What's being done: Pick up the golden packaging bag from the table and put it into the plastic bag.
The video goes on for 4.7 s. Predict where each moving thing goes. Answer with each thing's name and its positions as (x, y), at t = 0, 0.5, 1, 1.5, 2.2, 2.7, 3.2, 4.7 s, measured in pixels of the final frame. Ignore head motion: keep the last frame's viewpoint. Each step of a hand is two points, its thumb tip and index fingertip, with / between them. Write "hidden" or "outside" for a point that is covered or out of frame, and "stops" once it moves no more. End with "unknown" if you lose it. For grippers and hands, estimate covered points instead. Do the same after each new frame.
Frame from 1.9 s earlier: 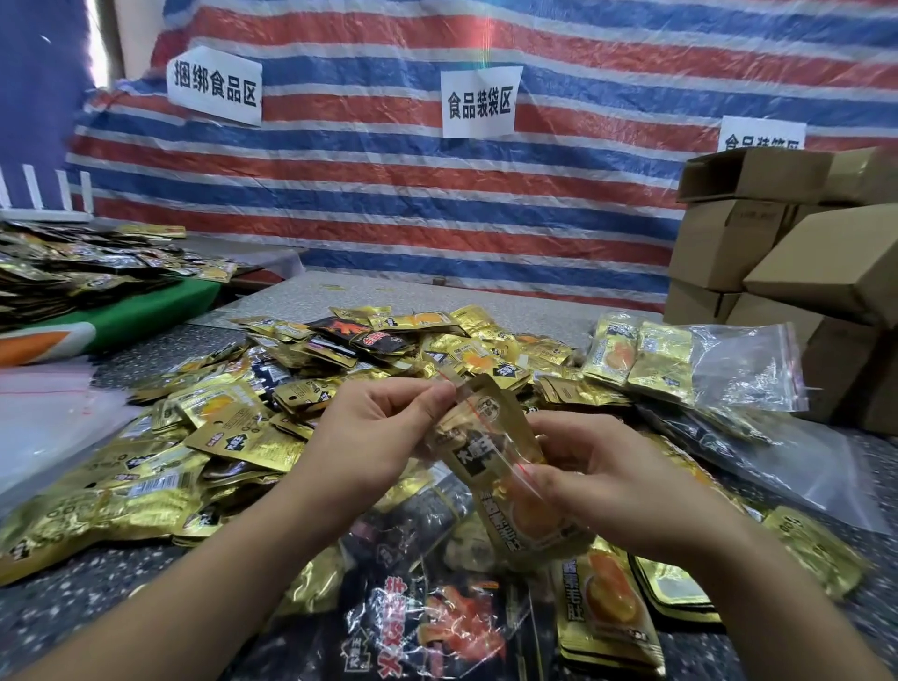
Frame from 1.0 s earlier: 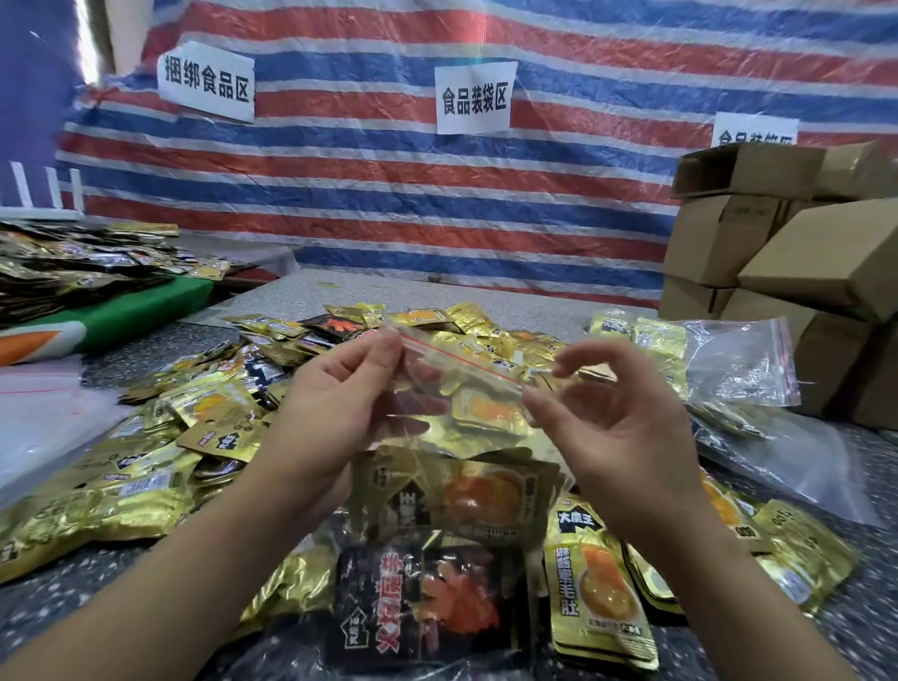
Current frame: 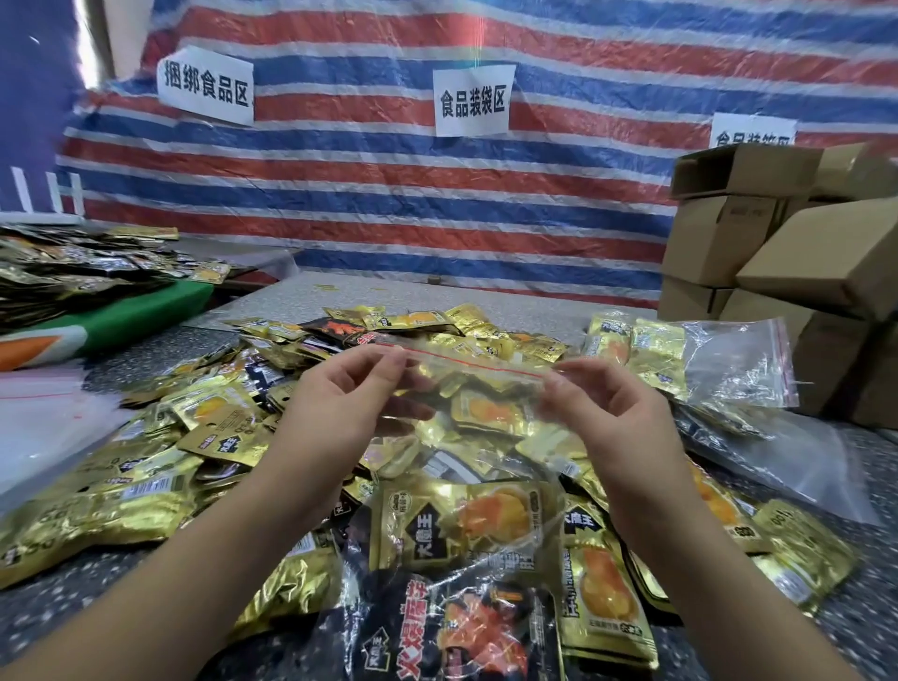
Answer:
clear zip bag with black snack packet: (463, 513) (452, 524) (440, 530) (440, 524) (442, 526) (442, 526) (443, 526) (450, 526)
left hand: (398, 353)/(424, 368) (399, 359)/(431, 383) (395, 359)/(409, 376) (397, 360)/(408, 381) (397, 366)/(408, 384) (399, 360)/(412, 382) (403, 366)/(415, 380) (390, 361)/(404, 370)
right hand: (545, 378)/(546, 370) (410, 380)/(432, 394) (403, 370)/(414, 391) (403, 365)/(412, 386) (398, 371)/(414, 390) (402, 366)/(415, 390) (404, 371)/(415, 389) (532, 399)/(546, 415)

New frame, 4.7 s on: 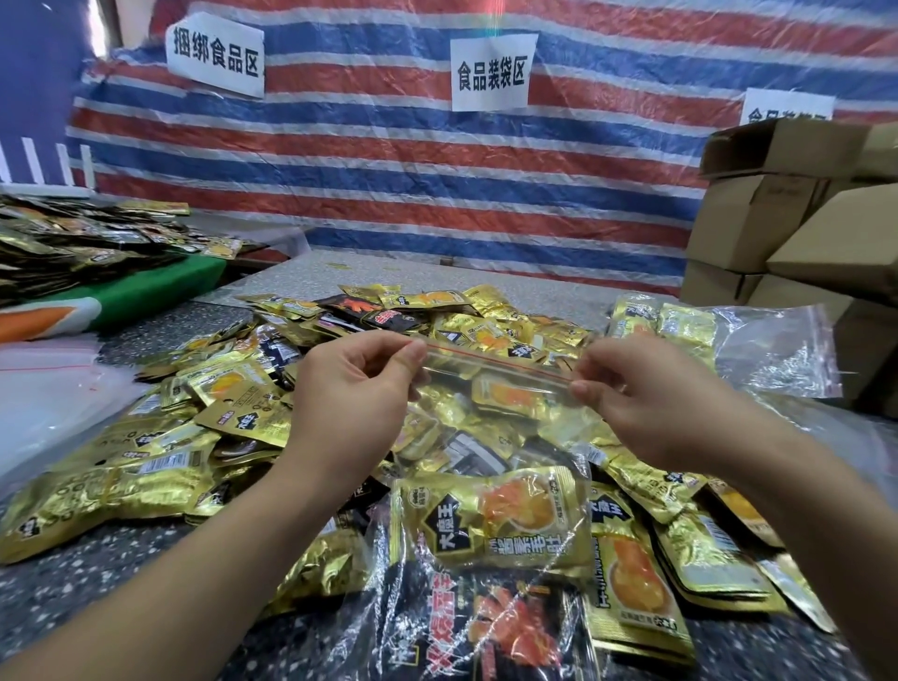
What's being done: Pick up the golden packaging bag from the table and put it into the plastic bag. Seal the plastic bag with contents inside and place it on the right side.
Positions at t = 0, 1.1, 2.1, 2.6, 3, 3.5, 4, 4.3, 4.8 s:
gold snack packet bundle: (488, 517) (498, 524) (738, 232) (716, 321) (725, 330) stops
clear zip bag with black snack packet: (485, 513) (505, 491) (782, 238) (745, 325) (759, 337) stops
left hand: (415, 338)/(431, 347) (405, 320)/(425, 325) (360, 295)/(399, 319) (393, 320)/(416, 331) (407, 332)/(433, 348) (409, 328)/(430, 388) (425, 337)/(428, 404) (381, 289)/(380, 367) (93, 391)/(66, 406)
right hand: (563, 381)/(577, 398) (554, 418)/(526, 434) (724, 275)/(714, 274) (709, 341)/(698, 342) (706, 341)/(683, 349) (646, 330)/(638, 370) (576, 384)/(587, 459) (570, 393)/(586, 467) (562, 395)/(578, 469)

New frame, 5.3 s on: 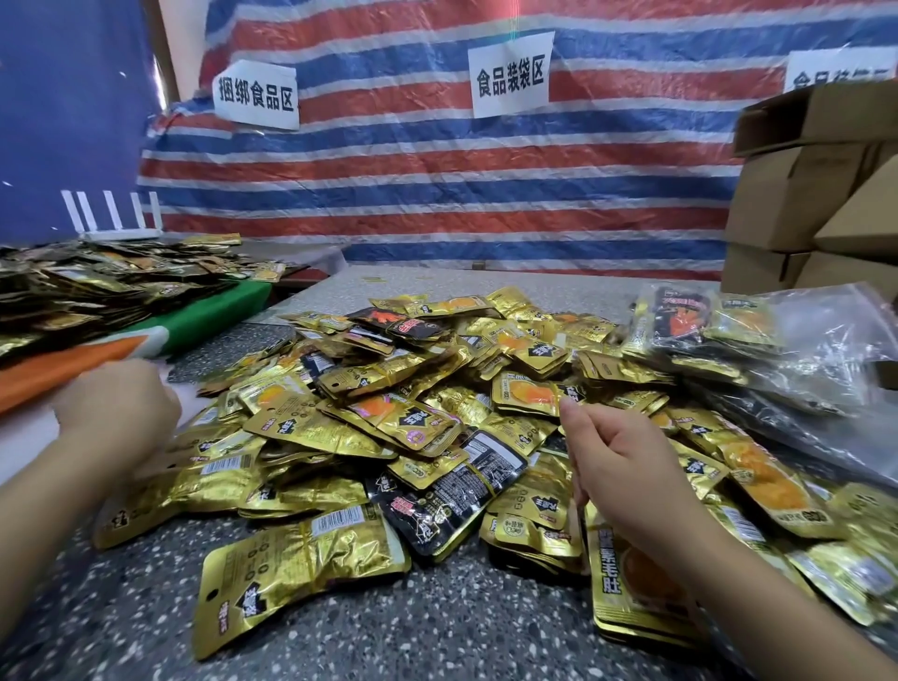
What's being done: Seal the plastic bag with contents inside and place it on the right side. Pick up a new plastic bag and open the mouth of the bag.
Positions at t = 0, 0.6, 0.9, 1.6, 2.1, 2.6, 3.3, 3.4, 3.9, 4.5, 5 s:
clear zip bag with red strip: hidden (399, 378) (439, 432) (658, 364) (634, 381) (636, 368) (634, 384) (621, 383) (669, 414) (562, 515) (539, 526)
left hand: (152, 385)/(149, 386) (485, 337)/(485, 382) (544, 431)/(556, 424) (558, 428)/(556, 411) (553, 447)/(536, 455) (560, 458)/(530, 463) (512, 399)/(509, 429) (493, 390)/(491, 419) (602, 503)/(581, 473) (497, 385)/(465, 431) (481, 386)/(455, 436)
right hand: (563, 397)/(590, 465) (566, 395)/(572, 467) (584, 384)/(554, 456) (617, 366)/(600, 384) (541, 423)/(532, 424) (531, 439)/(526, 447) (589, 393)/(605, 432) (629, 388)/(644, 428) (605, 411)/(616, 443) (617, 411)/(593, 415) (600, 399)/(570, 444)

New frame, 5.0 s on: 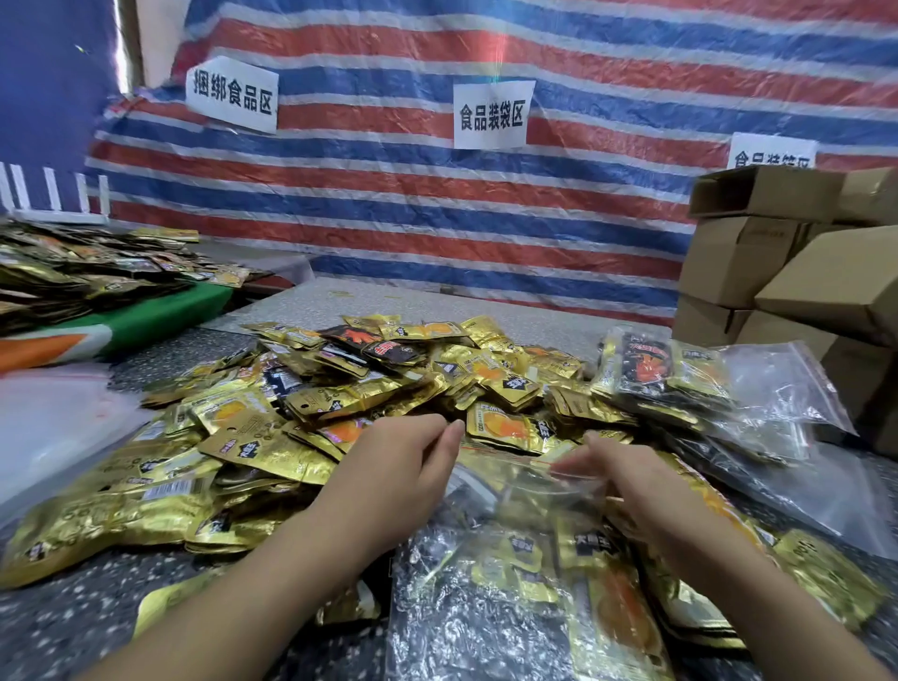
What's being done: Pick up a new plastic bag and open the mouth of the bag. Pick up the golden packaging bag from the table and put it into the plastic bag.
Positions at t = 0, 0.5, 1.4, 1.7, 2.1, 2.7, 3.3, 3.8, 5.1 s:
clear zip bag with red strip: (512, 569) (476, 559) (493, 543) (518, 554) (516, 565) (476, 545) (471, 553) (469, 512) (496, 545)
gold snack packet bundle: (508, 428) (495, 425) (527, 356) (573, 354) (553, 397) (552, 440) (511, 487) (466, 552) (505, 621)
left hand: (462, 421)/(431, 470) (457, 431)/(436, 477) (455, 429)/(434, 471) (474, 450)/(464, 478) (473, 446)/(465, 474) (473, 421)/(484, 422) (493, 437)/(507, 452) (420, 380)/(453, 405) (468, 419)/(477, 433)
right hand: (575, 440)/(544, 484) (514, 455)/(511, 433) (536, 364)/(531, 362) (611, 362)/(587, 340) (580, 433)/(573, 386) (563, 454)/(551, 422) (519, 477)/(497, 415) (544, 441)/(542, 442) (614, 416)/(593, 425)

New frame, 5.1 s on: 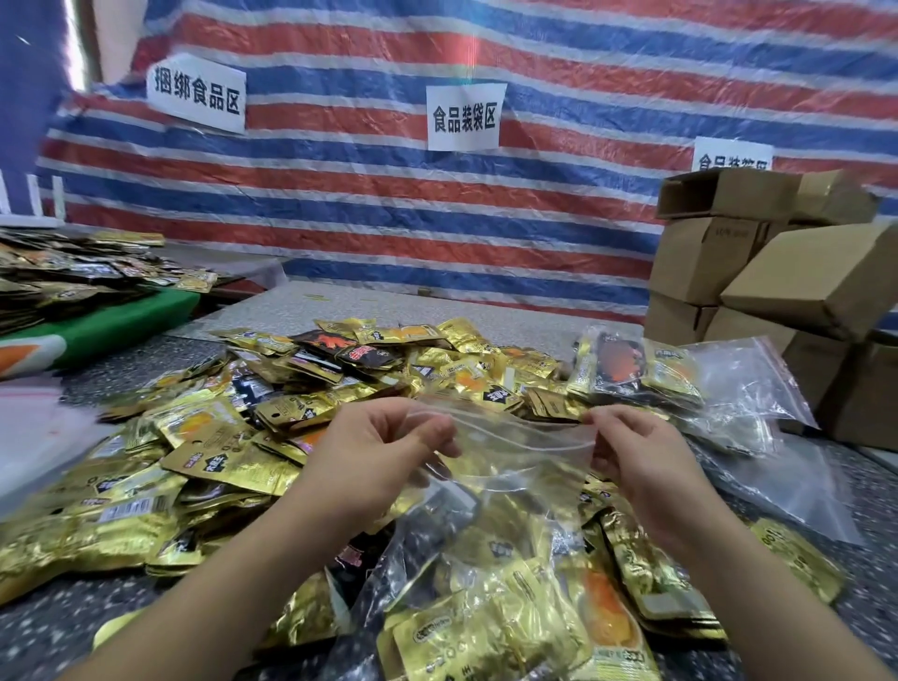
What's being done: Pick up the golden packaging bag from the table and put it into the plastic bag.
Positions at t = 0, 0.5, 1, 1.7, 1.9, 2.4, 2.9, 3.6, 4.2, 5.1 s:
clear zip bag with red strip: (477, 548) (460, 535) (450, 540) (455, 533) (464, 529) (461, 537) (465, 541) (463, 556) (446, 521) (464, 520)
gold snack packet bundle: (484, 629) (473, 622) (469, 622) (474, 616) (466, 620) (461, 628) (462, 632) (456, 637) (434, 644) (436, 640)
gold packet bundle with barcode: hidden hidden hidden hidden (510, 356) (587, 368) (537, 425) (488, 508) (445, 566) (464, 580)
left hand: (446, 422)/(455, 436) (450, 421)/(459, 443) (446, 415)/(450, 446) (444, 407)/(450, 443) (443, 409)/(448, 442) (455, 424)/(445, 443) (455, 421)/(452, 440) (472, 440)/(473, 454) (408, 379)/(421, 400) (402, 378)/(439, 402)
right hand: (591, 413)/(570, 423) (484, 480)/(470, 460) (484, 453)/(459, 429) (465, 425)/(467, 419) (514, 358)/(504, 357) (610, 374)/(584, 352) (556, 416)/(533, 390) (485, 466)/(452, 453) (523, 418)/(497, 428) (530, 371)/(535, 351)

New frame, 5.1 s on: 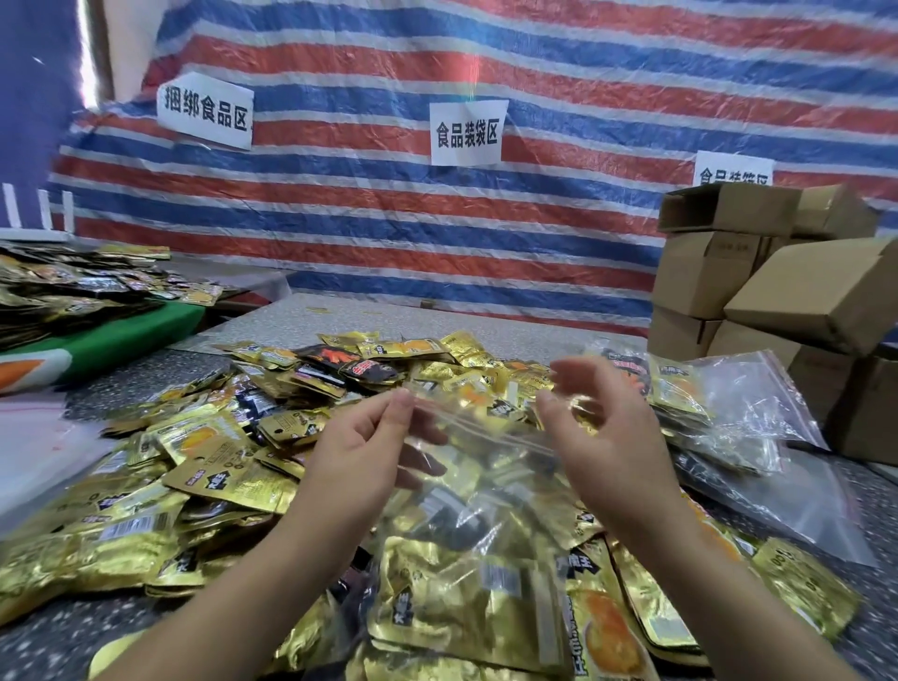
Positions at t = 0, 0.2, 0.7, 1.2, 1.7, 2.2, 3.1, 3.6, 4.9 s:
clear zip bag with red strip: (470, 541) (474, 544) (451, 540) (447, 528) (457, 548) (456, 554) (452, 552) (433, 545) (440, 541)
gold packet bundle with barcode: (470, 604) (474, 606) (447, 608) (446, 607) (452, 617) (452, 621) (448, 626) (433, 625) (430, 623)
left hand: (407, 395)/(445, 419) (409, 388)/(451, 418) (395, 384)/(412, 412) (391, 377)/(408, 411) (406, 393)/(414, 430) (410, 392)/(418, 430) (409, 391)/(413, 440) (381, 379)/(384, 429) (379, 377)/(403, 410)
right hand: (536, 387)/(541, 367) (438, 386)/(449, 401) (430, 404)/(449, 441) (442, 404)/(467, 431) (408, 399)/(422, 424) (412, 398)/(426, 424) (419, 404)/(439, 429) (486, 438)/(507, 462) (537, 457)/(530, 482)

